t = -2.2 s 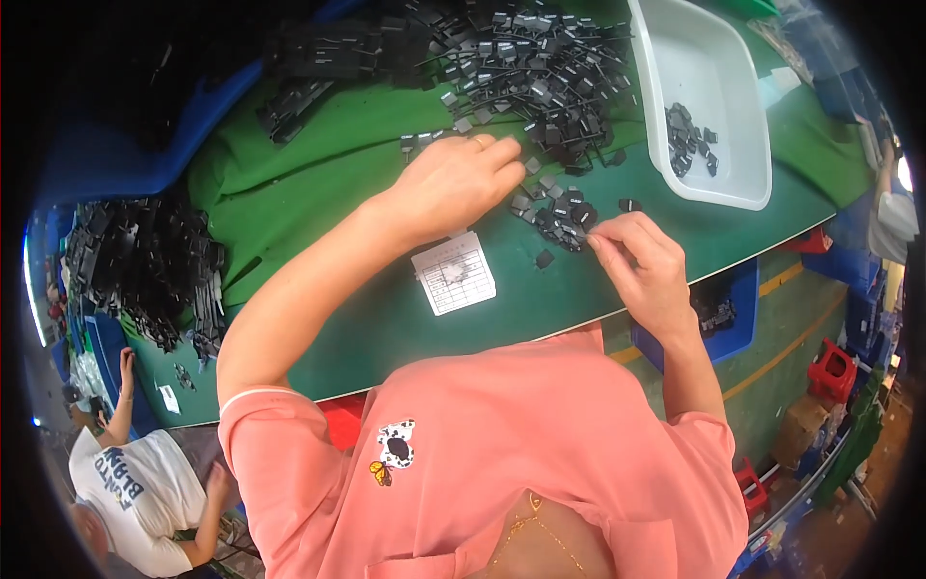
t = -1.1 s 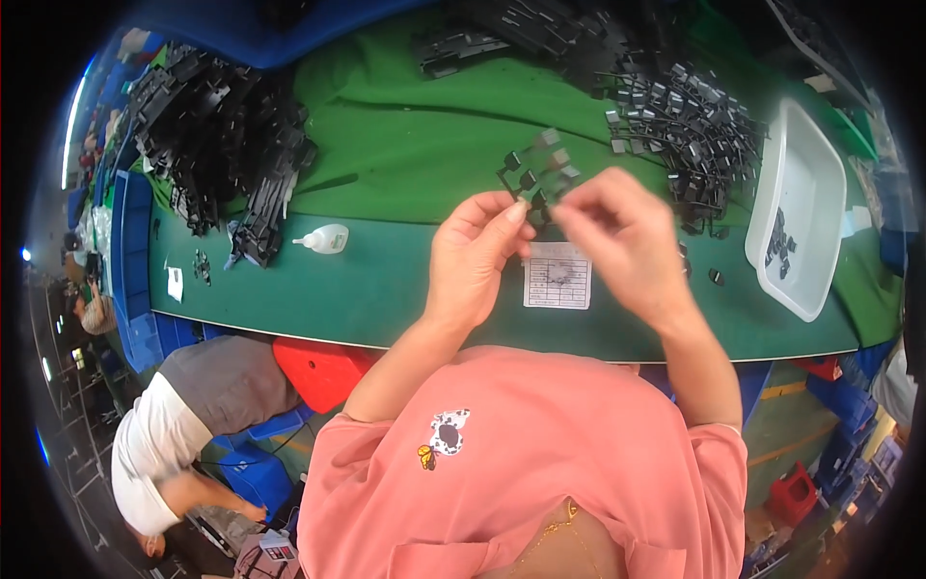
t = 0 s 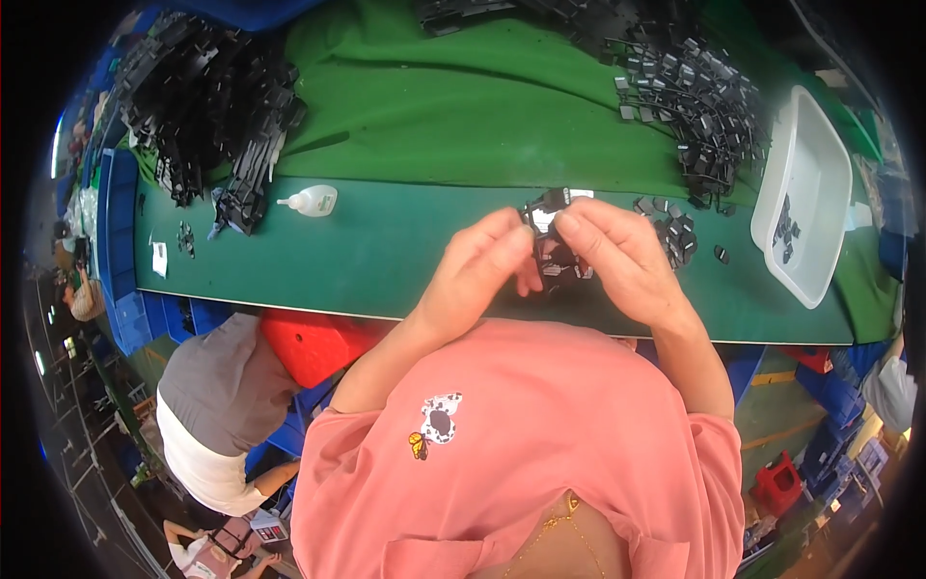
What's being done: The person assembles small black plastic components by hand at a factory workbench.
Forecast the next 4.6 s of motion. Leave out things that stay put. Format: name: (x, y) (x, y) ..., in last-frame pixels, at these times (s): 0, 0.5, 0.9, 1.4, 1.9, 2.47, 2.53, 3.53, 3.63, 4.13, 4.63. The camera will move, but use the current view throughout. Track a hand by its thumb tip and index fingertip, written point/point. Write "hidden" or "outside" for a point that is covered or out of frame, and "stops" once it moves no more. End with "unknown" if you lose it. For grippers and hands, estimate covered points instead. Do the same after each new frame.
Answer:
black plastic sprue strips with square tabs: (554, 236) (532, 313) (516, 308) (556, 258) (548, 256) (531, 261) (530, 262) (502, 275) (542, 262) (493, 301) (473, 295)
left hand: (529, 234)/(543, 243) (534, 283)/(531, 325) (512, 275)/(493, 317) (516, 275)/(542, 302) (499, 279)/(528, 293) (454, 272)/(491, 309) (465, 280)/(492, 316) (421, 253)/(474, 289) (445, 255)/(493, 287) (449, 225)/(469, 266) (463, 215)/(468, 242)
right hand: (566, 223)/(554, 250) (564, 282)/(554, 316) (599, 264)/(585, 291) (585, 220)/(583, 249) (518, 219)/(521, 242) (498, 239)/(498, 247) (500, 242)/(500, 250) (550, 206)/(559, 256) (537, 225)/(530, 250) (546, 269)/(542, 301) (507, 274)/(492, 301)

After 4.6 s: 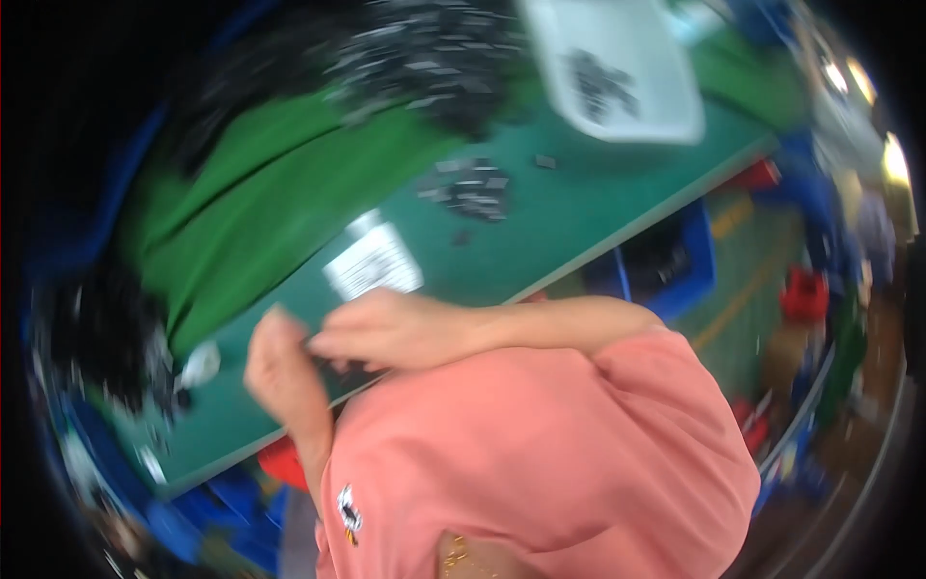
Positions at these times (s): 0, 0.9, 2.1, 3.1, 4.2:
black plastic sprue strips with square tabs: (333, 371) (369, 333) (341, 336) (325, 92) hidden
left hand: (276, 320)/(298, 334) (351, 311)/(364, 356) (384, 352)/(402, 363) (397, 101)/(376, 156) (344, 89)/(338, 76)
right hand: (324, 348)/(342, 370) (398, 284)/(421, 320) (393, 331)/(426, 356) (625, 78)/(623, 73) (488, 100)/(472, 69)

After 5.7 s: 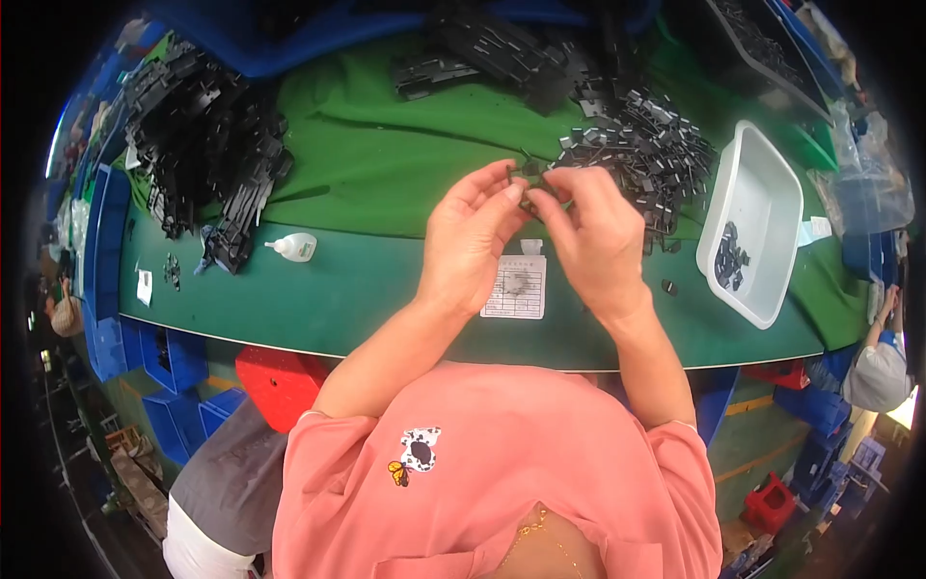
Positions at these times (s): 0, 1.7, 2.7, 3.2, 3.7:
black plastic sprue strip with square tabs: (530, 185) (440, 295) (453, 301) (548, 289) (562, 229)
left hand: (515, 187)/(511, 166) (391, 259)/(428, 300) (448, 236)/(448, 274) (591, 248)/(558, 267) (607, 225)/(577, 199)
right hand: (546, 197)/(559, 184) (512, 210)/(534, 256) (679, 318)/(662, 330) (783, 285)/(776, 269) (706, 438)/(693, 431)

